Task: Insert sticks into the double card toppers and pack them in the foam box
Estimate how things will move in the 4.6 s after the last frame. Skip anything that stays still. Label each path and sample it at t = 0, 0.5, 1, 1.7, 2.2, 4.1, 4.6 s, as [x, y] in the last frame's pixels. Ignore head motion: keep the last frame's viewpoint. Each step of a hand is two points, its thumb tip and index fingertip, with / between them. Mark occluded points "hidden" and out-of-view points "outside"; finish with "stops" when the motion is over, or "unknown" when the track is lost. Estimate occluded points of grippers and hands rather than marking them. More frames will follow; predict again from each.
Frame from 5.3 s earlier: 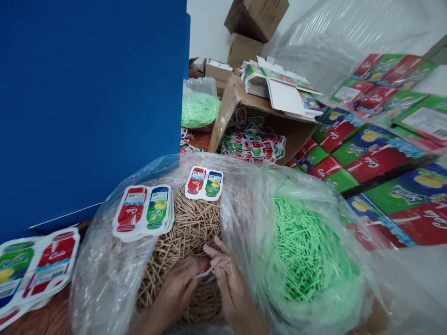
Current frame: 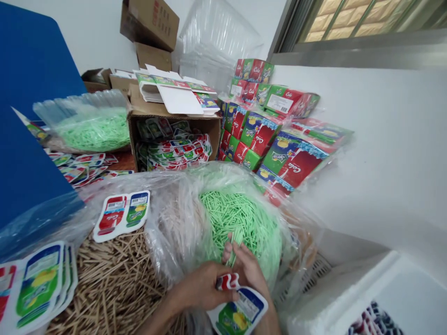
red and green double card topper: [236, 307] [163, 300] [122, 334] outside [137, 329] outside outside
bunch of green sticks: [235, 248] [231, 249] [173, 289] [153, 292] [155, 289] outside hidden
left hand: [236, 302]/[224, 300] [171, 278]/[163, 274] [120, 318]/[116, 318] [114, 331]/outside outside outside outside
right hand: [236, 242]/[233, 238] [231, 253]/[222, 242] [171, 294]/[158, 282] [144, 303]/[140, 295] [149, 291]/[143, 295] outside outside/[59, 321]

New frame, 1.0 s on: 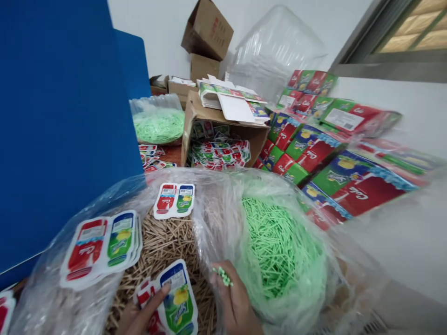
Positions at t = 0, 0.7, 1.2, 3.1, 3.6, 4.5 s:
red and green double card topper: [166, 300] [165, 313] [176, 302] [122, 333] [112, 295] [88, 249]
bunch of green sticks: [224, 276] [206, 273] [207, 271] [144, 315] hidden hidden
left hand: [174, 285]/[166, 284] [168, 294]/[158, 312] [173, 302]/[165, 321] outside/[128, 315] [78, 310]/[91, 294] [66, 247]/[64, 239]
right hand: [223, 281]/[211, 266] [201, 279]/[194, 272] [204, 270]/[196, 273] [159, 304]/[147, 306] [138, 281]/[137, 270] [105, 249]/[109, 220]

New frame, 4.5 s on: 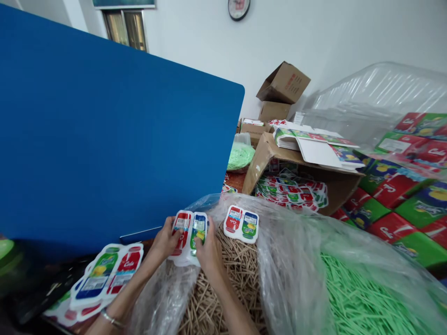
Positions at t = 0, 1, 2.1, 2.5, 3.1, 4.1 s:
red and green double card topper: [241, 224] [241, 224] [242, 221] [242, 220] hidden [212, 308]
left hand: [181, 226]/[179, 220] [232, 208]/[230, 204] unknown
right hand: [199, 238]/[203, 218] [253, 308]/[248, 297] [276, 324]/[264, 313] [276, 327]/[263, 317] [282, 324]/[279, 296] outside

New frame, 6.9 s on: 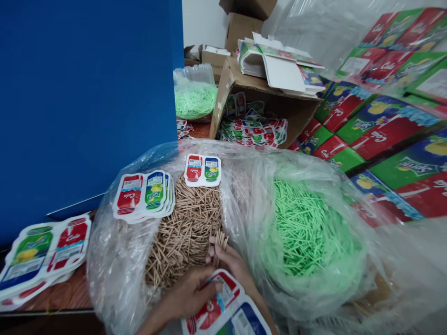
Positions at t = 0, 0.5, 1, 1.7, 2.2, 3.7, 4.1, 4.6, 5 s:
red and green double card topper: [226, 313] [169, 240] [176, 243] [191, 266] [194, 273] [198, 256] [201, 262] [207, 271] [209, 274]
bunch of brown sticks: [219, 246] [226, 270] [229, 261] [232, 249] [237, 256] [238, 245] [240, 238] [228, 227] [228, 225]
left hand: [221, 288]/[219, 301] [155, 232]/[152, 225] [167, 239]/[164, 230] [186, 252]/[183, 247] [192, 254]/[189, 258] [193, 240]/[192, 242] [195, 244]/[192, 254] [203, 257]/[204, 250] [206, 263]/[206, 256]
right hand: [218, 247]/[213, 240] [230, 275]/[222, 274] [232, 280]/[222, 278] [227, 249]/[227, 261] [233, 258]/[224, 260] [234, 246]/[225, 243] [238, 238]/[229, 236] [229, 216]/[223, 221] [225, 212]/[220, 218]

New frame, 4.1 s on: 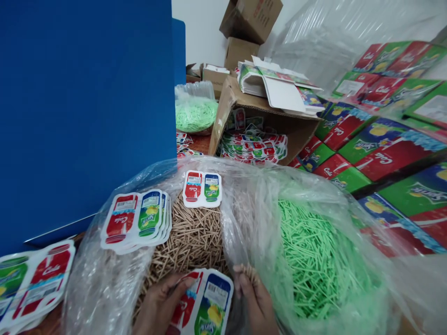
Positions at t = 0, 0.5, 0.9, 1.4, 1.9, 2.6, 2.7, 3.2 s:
red and green double card topper: [200, 303] [207, 316] [209, 321] [207, 326] [203, 327] [200, 307] [197, 298] [199, 303]
bunch of brown sticks: [246, 274] [233, 265] [232, 261] [220, 263] [218, 265] [218, 273] [211, 282] hidden
left hand: [193, 279]/[190, 292] [203, 296]/[203, 287] [206, 305]/[206, 296] [209, 300]/[211, 292] [206, 303]/[208, 291] [195, 295]/[204, 284] [198, 293]/[210, 287] [196, 280]/[208, 293]
right hand: [243, 275]/[232, 271] [234, 252]/[226, 255] [229, 245]/[223, 250] [213, 252]/[207, 262] [215, 245]/[209, 254] [208, 281]/[195, 275] [205, 289]/[190, 275] [214, 304]/[201, 276]

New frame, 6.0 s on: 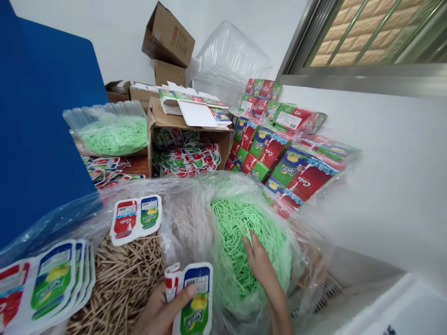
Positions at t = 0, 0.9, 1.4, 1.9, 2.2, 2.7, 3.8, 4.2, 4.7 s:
red and green double card topper: [187, 298] [250, 256] [249, 266] [235, 262] [237, 308] [232, 307] [246, 278] [202, 269] [124, 319]
bunch of green sticks: hidden hidden hidden hidden [250, 258] [247, 256] [248, 259] [252, 259] [226, 278]
left hand: [198, 282]/[197, 284] [257, 236]/[255, 237] [259, 249]/[257, 253] [244, 244]/[246, 247] [245, 302]/[243, 304] [241, 300]/[240, 308] [243, 281]/[256, 282] [209, 250]/[208, 248] [133, 296]/[134, 286]

